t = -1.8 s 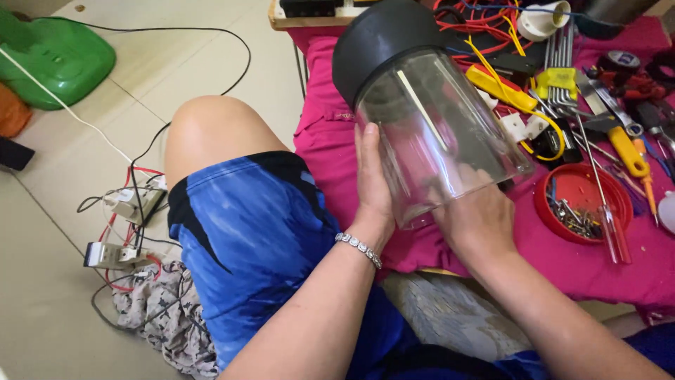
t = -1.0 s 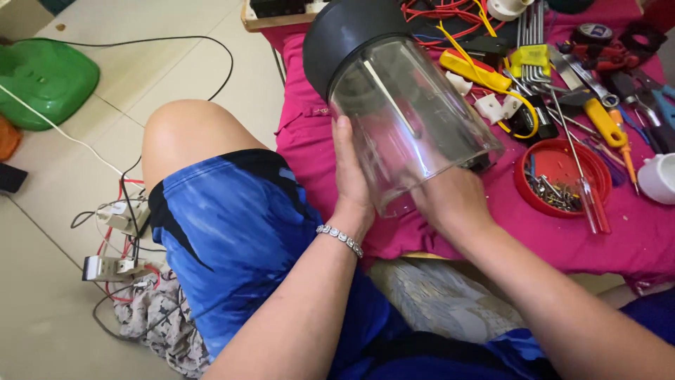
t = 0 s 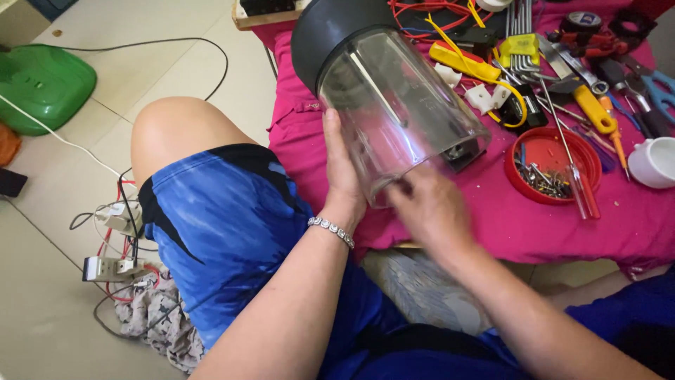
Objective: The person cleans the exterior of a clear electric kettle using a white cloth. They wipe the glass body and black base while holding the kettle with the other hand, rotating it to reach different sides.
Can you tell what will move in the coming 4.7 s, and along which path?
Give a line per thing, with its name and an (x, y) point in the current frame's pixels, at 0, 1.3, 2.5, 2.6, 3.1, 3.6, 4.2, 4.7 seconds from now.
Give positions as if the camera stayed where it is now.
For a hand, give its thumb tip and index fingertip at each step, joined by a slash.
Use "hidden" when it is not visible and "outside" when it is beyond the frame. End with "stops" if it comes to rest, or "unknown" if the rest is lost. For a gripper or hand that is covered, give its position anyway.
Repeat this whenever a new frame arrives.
left hand: (329, 105)/(327, 102) (332, 100)/(327, 99) (339, 122)/(337, 113) (341, 119)/(341, 103) (339, 122)/(338, 110) (342, 123)/(337, 117) unknown
right hand: (390, 192)/(392, 182) (373, 177)/(376, 168) (354, 107)/(356, 88) (350, 104)/(354, 92) (349, 108)/(357, 102) (347, 88)/(342, 98) (329, 93)/(336, 87) (343, 126)/(339, 122)

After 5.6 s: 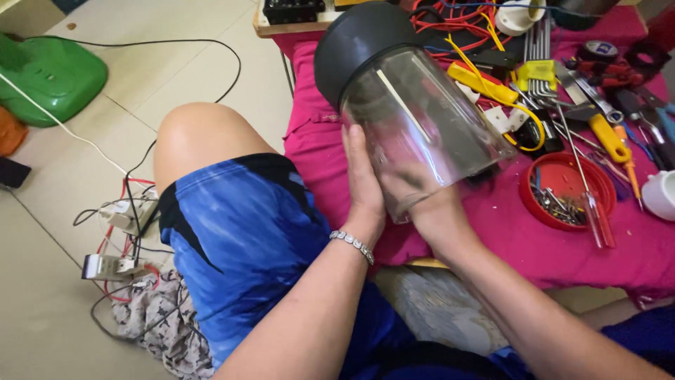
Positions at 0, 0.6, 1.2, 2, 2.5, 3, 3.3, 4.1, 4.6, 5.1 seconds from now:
clear glass kettle with black base and handle: (403, 110) (404, 107) (403, 104) (393, 103) (394, 105) (393, 104) (390, 105) (396, 108) (398, 108) (404, 107)
left hand: (355, 122)/(343, 121) (355, 120)/(343, 117) (349, 124)/(349, 118) (346, 142)/(352, 132) (345, 141)/(350, 130) (347, 141)/(349, 129) (346, 141)/(348, 129) (348, 145)/(353, 134) (332, 149)/(347, 132) (352, 141)/(353, 133)
right hand: (390, 186)/(388, 170) (365, 141)/(360, 134) (377, 154)/(377, 144) (459, 110)/(459, 99) (394, 45)/(388, 40) (401, 35)/(403, 33) (349, 78)/(349, 78) (403, 178)/(400, 170) (389, 184)/(388, 171) (366, 133)/(368, 120)

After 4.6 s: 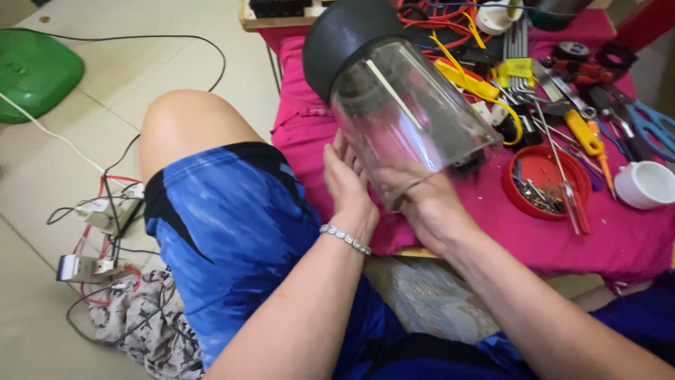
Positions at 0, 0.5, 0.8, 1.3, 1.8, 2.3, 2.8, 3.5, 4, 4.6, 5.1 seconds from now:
clear glass kettle with black base and handle: (390, 101) (396, 100) (394, 96) (381, 92) (397, 99) (395, 96) (391, 95) (394, 97) stops
small white cloth: hidden hidden hidden hidden hidden hidden hidden hidden (372, 84) (369, 66) (374, 64)
left hand: (325, 142)/(339, 126) (346, 133)/(345, 126) (350, 130)/(349, 122) (329, 134)/(344, 122) (348, 131)/(346, 124) (346, 133)/(344, 122) (341, 132)/(341, 121) (347, 135)/(346, 123) stops
right hand: (383, 175)/(381, 163) (359, 126)/(361, 113) (383, 179)/(383, 164) (375, 177)/(375, 170) (377, 133)/(371, 125) (382, 130)/(378, 123) (380, 176)/(379, 159) (395, 159)/(393, 147) (370, 89)/(385, 81) (381, 71)/(373, 67) (384, 70)/(371, 70)

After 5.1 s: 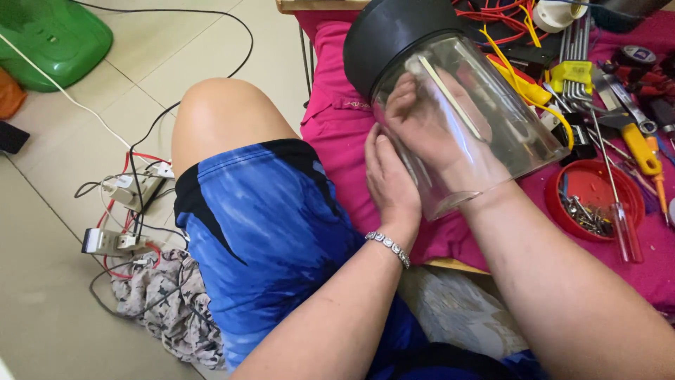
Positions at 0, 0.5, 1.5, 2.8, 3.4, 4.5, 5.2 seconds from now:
clear glass kettle with black base and handle: (440, 103) (436, 101) (444, 104) (441, 104) (441, 102) (485, 103) (482, 93)
small white cloth: (418, 63) (432, 50) (434, 55) (471, 105) (486, 117) (459, 61) (461, 56)
left hand: (381, 142)/(380, 128) (378, 141)/(377, 126) (384, 143)/(382, 127) (384, 144)/(382, 129) (385, 144)/(383, 127) (508, 84)/(432, 41) (495, 81)/(426, 36)
right hand: (429, 71)/(414, 70) (436, 50)/(424, 56) (446, 57)/(436, 55) (483, 101)/(454, 101) (497, 127)/(487, 110) (469, 59)/(440, 68) (463, 65)/(451, 63)

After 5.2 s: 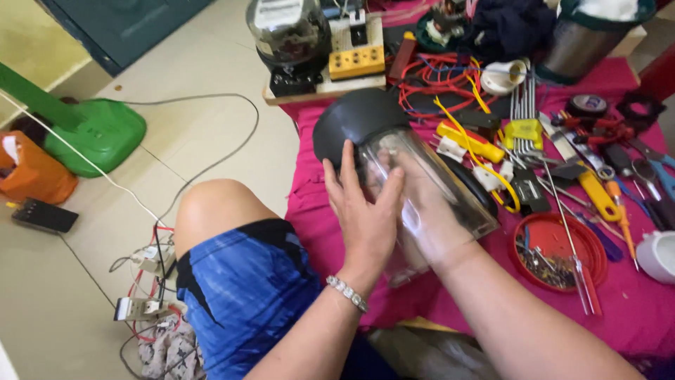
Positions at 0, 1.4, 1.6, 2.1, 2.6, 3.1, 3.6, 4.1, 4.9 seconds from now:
clear glass kettle with black base and handle: (399, 182) (387, 182) (383, 184) (382, 185) stops
small white cloth: (389, 146) (382, 148) (378, 152) (367, 148) hidden hidden hidden hidden hidden
left hand: (404, 174)/(350, 140) (370, 182)/(326, 149) (363, 184)/(320, 153) (367, 186)/(323, 153) (368, 183)/(321, 150) (371, 183)/(324, 151) (369, 182)/(323, 150) (368, 184)/(322, 154) (360, 188)/(316, 156)
right hand: (392, 152)/(383, 151) (395, 146)/(392, 139) (381, 192)/(378, 162) (378, 149)/(369, 152) (361, 143)/(350, 153) (351, 150)/(353, 147) (377, 155)/(375, 153) (350, 153)/(348, 157) (370, 184)/(372, 144)

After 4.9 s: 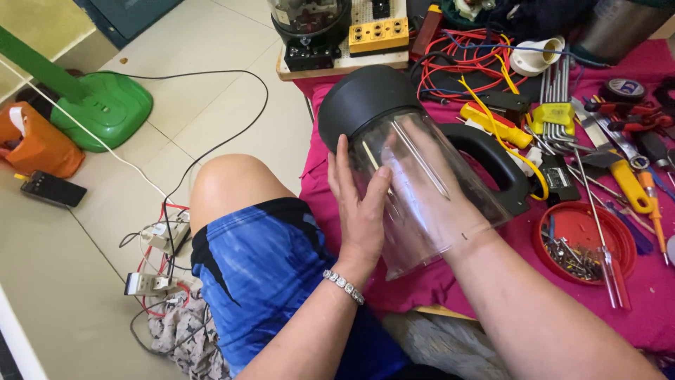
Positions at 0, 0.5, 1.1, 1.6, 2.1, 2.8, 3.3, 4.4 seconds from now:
clear glass kettle with black base and handle: (408, 168) (408, 170) (404, 167) (407, 169) (404, 167) (398, 168) (406, 167) (422, 170)
left hand: (390, 171)/(342, 135) (386, 174)/(340, 140) (382, 175)/(337, 140) (383, 175)/(340, 139) (379, 174)/(337, 140) (372, 176)/(329, 143) (385, 172)/(339, 136) (367, 181)/(343, 164)
right hand: (401, 168)/(403, 124) (367, 150)/(369, 146) (399, 134)/(392, 137) (396, 128)/(391, 136) (412, 137)/(405, 137) (423, 167)/(411, 163) (413, 195)/(407, 185) (394, 122)/(393, 121)

